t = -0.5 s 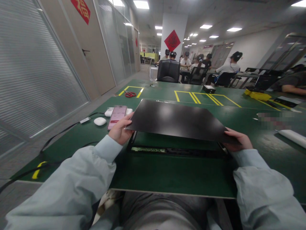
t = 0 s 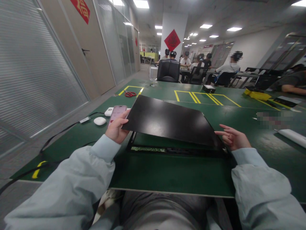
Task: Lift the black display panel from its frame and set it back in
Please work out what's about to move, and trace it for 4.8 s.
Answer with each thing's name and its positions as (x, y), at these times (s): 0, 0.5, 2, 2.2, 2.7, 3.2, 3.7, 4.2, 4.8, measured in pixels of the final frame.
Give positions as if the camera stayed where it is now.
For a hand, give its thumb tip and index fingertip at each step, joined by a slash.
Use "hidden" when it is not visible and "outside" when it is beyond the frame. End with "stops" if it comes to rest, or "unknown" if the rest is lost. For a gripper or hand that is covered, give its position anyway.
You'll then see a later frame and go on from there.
black display panel: (170, 119) (172, 121) (174, 124) (173, 124) (174, 125) (174, 125) (173, 124) (173, 124) (173, 127)
left hand: (128, 121)/(132, 110) (133, 125)/(137, 113) (137, 129)/(139, 119) (138, 129)/(139, 119) (138, 130)/(140, 121) (140, 126)/(139, 120) (141, 127)/(140, 120) (141, 126)/(140, 119) (141, 131)/(139, 124)
right hand: (222, 130)/(221, 125) (220, 130)/(220, 126) (223, 127)/(220, 127) (220, 128)/(218, 128) (218, 129)/(215, 128) (217, 129)/(216, 128) (216, 132)/(215, 130) (214, 133)/(214, 131) (213, 134)/(214, 132)

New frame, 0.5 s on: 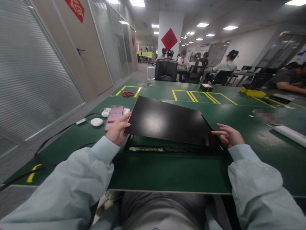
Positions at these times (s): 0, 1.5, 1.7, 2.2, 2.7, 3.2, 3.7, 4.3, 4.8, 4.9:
black display panel: (170, 120) (171, 123) (171, 124) (172, 125) (172, 124) (171, 124) (171, 123) (171, 126) stops
left hand: (130, 125)/(135, 113) (135, 129)/(136, 119) (136, 129)/(137, 119) (135, 130)/(137, 121) (138, 126)/(136, 120) (139, 127)/(138, 120) (139, 127)/(137, 119) (139, 131)/(137, 124) (138, 133)/(138, 127) (138, 133)/(138, 127)
right hand: (218, 129)/(218, 124) (220, 125)/(217, 125) (217, 127)/(216, 126) (215, 127)/(213, 126) (214, 128)/(213, 126) (213, 131)/(212, 128) (211, 131)/(211, 129) stops

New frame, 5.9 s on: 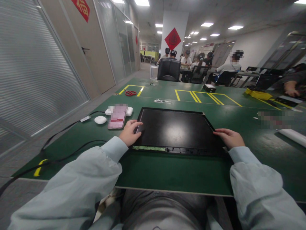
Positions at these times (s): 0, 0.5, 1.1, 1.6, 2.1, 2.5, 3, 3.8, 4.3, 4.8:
black display panel: (175, 128) (174, 128) (173, 128) (173, 125) (173, 124) (173, 123) (173, 123) (173, 122) (173, 122) (176, 118)
left hand: (140, 133)/(142, 125) (139, 132)/(141, 123) (139, 132)/(141, 126) (140, 125)/(139, 116) (138, 125)/(137, 115) (142, 122)/(142, 118) (142, 123)/(145, 118) (138, 123)/(146, 115) (140, 129)/(145, 118) (138, 129)/(144, 113)

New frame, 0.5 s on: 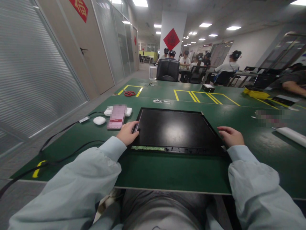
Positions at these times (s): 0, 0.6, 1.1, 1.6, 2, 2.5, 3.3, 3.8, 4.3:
black display panel: (174, 128) (172, 128) (172, 125) (172, 124) (173, 123) (172, 123) (172, 122) (172, 122) (175, 118)
left hand: (138, 132)/(140, 124) (139, 132)/(140, 126) (139, 125)/(138, 116) (137, 125)/(136, 116) (141, 122)/(142, 118) (142, 123)/(144, 118) (137, 123)/(145, 115) (139, 129)/(144, 119) (137, 130)/(144, 114)
right hand: (218, 132)/(216, 129) (212, 135)/(210, 132) (212, 135)/(210, 132) (212, 135)/(210, 132) (212, 135)/(210, 132) (212, 135)/(210, 131) (212, 136)/(210, 132) (212, 135)/(210, 131) (217, 130)/(217, 128)

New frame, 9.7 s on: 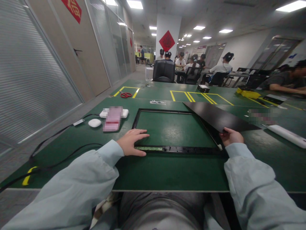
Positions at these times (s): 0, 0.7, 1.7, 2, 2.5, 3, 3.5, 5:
black display panel: (217, 116) hidden (180, 127) (179, 126) (177, 126) (176, 126) stops
left hand: (145, 155)/(149, 136) (145, 155)/(148, 128) (144, 156)/(147, 127) (144, 156)/(147, 128) (144, 156)/(147, 128) (144, 156)/(147, 128) (144, 155)/(148, 129) (144, 156)/(148, 132)

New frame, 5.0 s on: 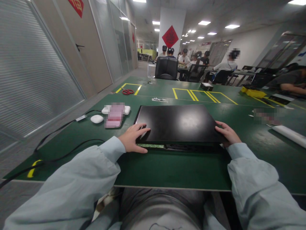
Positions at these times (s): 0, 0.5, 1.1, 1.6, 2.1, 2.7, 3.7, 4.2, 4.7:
right hand: (213, 127)/(213, 122) (212, 128)/(212, 123) (212, 128)/(210, 123) (213, 129)/(212, 123) (214, 131)/(214, 125) (217, 131)/(216, 125) (218, 130)/(215, 127) (218, 131)/(216, 128) (220, 127)/(218, 125)

